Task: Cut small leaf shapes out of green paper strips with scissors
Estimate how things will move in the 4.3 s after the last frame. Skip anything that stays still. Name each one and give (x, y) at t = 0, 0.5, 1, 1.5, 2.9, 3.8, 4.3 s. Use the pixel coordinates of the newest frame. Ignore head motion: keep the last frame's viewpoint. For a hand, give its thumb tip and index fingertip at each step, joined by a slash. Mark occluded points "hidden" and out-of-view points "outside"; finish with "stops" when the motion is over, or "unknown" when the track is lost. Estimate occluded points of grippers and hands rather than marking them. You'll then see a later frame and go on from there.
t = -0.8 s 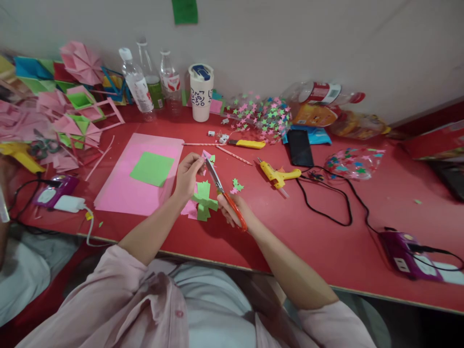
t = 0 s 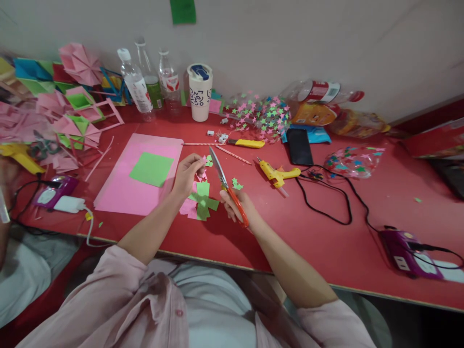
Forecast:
red-handled scissors: (228, 189) (246, 175) (235, 180) (238, 173) (237, 181) (229, 188) (230, 189)
long green paper strip: (204, 200) (204, 200) (204, 200) (205, 195) (206, 187) (199, 182) (202, 181)
small pink paper cutout: (204, 159) (230, 187) hidden hidden hidden hidden hidden
left hand: (204, 160)/(202, 167) (228, 185)/(224, 189) (201, 167)/(199, 164) (208, 180)/(205, 174) (212, 165)/(212, 170) (209, 162)/(208, 170) (209, 162)/(207, 171)
right hand: (218, 190)/(226, 201) (232, 184)/(236, 189) (236, 188)/(240, 189) (240, 184)/(242, 182) (225, 191)/(237, 195) (221, 197)/(232, 204) (223, 195)/(231, 204)

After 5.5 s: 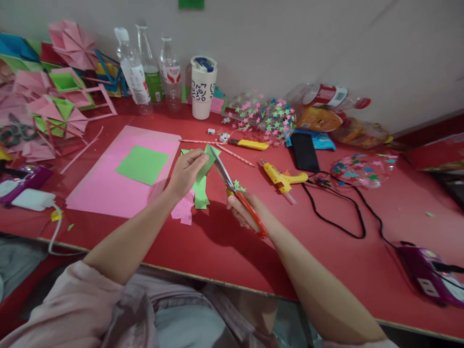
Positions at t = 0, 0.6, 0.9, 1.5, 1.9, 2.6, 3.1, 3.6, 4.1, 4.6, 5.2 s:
red-handled scissors: (233, 189) (234, 189) (232, 189) (231, 191) (230, 192) (231, 193) (232, 191) (248, 178) (268, 175) (242, 182) (229, 192)
long green paper strip: (204, 166) (201, 177) (200, 177) (210, 177) (216, 177) (217, 177) (205, 171) (209, 202) (220, 184) (203, 160) (180, 145)
left hand: (209, 154)/(206, 168) (208, 159)/(206, 168) (207, 159)/(205, 168) (210, 158)/(204, 172) (212, 159)/(205, 174) (212, 158)/(207, 174) (209, 154)/(208, 163) (227, 196)/(211, 198) (233, 205)/(232, 205) (221, 166)/(220, 178) (201, 153)/(204, 166)
right hand: (227, 194)/(233, 207) (228, 197)/(234, 209) (226, 195)/(233, 209) (226, 196)/(229, 211) (224, 195)/(227, 211) (222, 196)/(228, 210) (223, 194)/(231, 209) (233, 192)/(241, 201) (245, 185)/(254, 200) (232, 189)/(238, 201) (218, 205)/(232, 210)

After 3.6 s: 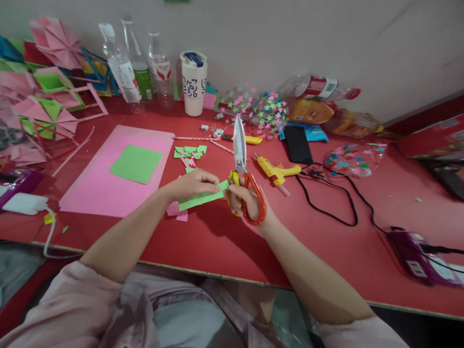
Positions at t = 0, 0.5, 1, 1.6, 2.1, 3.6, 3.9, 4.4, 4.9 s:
red-handled scissors: (241, 171) (260, 167) (235, 175) (223, 187) stops
long green paper strip: (204, 197) (214, 178) (196, 156) (171, 142) (172, 140) (171, 140) (177, 150) (185, 158) (188, 163)
left hand: (222, 190)/(205, 193) (227, 199)/(227, 199) (214, 161)/(214, 173) (193, 149)/(197, 162) (192, 149)/(195, 163) (190, 147)/(193, 161) (194, 147)/(198, 162) (201, 148)/(205, 168) (203, 150)/(207, 172)
right hand: (226, 186)/(235, 194) (238, 178)/(248, 193) (226, 183)/(232, 194) (211, 199)/(227, 204) (213, 195)/(226, 206) (213, 193)/(224, 204) (217, 190)/(221, 204) (217, 189)/(219, 205) (214, 191)/(216, 206)

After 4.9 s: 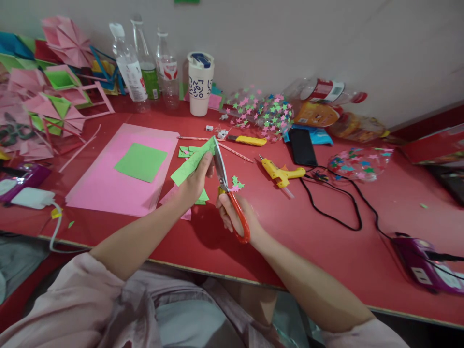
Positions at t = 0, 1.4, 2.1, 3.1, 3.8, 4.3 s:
long green paper strip: (194, 162) (183, 128) (182, 117) (189, 116) stops
left hand: (209, 150)/(212, 172) (193, 140)/(193, 151) (194, 140)/(195, 148) (194, 142)/(194, 149) (192, 139)/(191, 151) (192, 139)/(186, 153)

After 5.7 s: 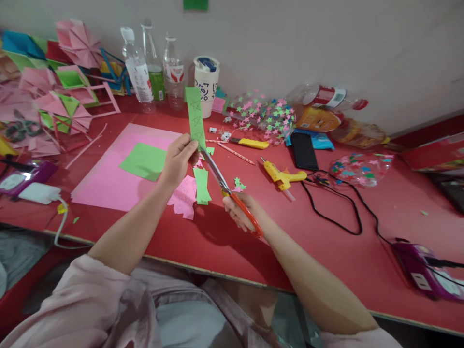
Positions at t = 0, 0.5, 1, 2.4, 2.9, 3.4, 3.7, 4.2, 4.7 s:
long green paper strip: (196, 117) (187, 121) (184, 122) (185, 133) (186, 130) (208, 119) (197, 126) (193, 120) (197, 123)
left hand: (197, 140)/(194, 152) (199, 144)/(199, 152) (201, 144)/(200, 153) (206, 147)/(206, 157) (205, 148)/(205, 157) (196, 141)/(196, 147) (204, 145)/(201, 152) (196, 144)/(195, 150) (195, 146)/(193, 151)

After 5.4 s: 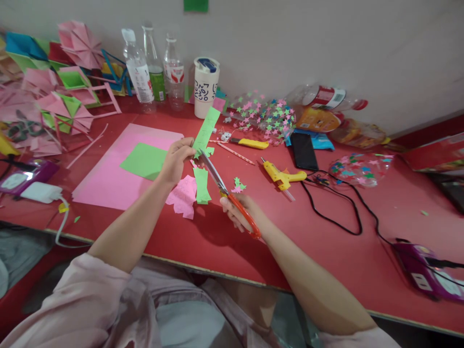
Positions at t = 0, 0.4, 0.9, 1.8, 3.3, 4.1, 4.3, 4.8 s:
long green paper strip: (207, 130) (222, 119) (230, 130) (230, 136) (227, 139) stops

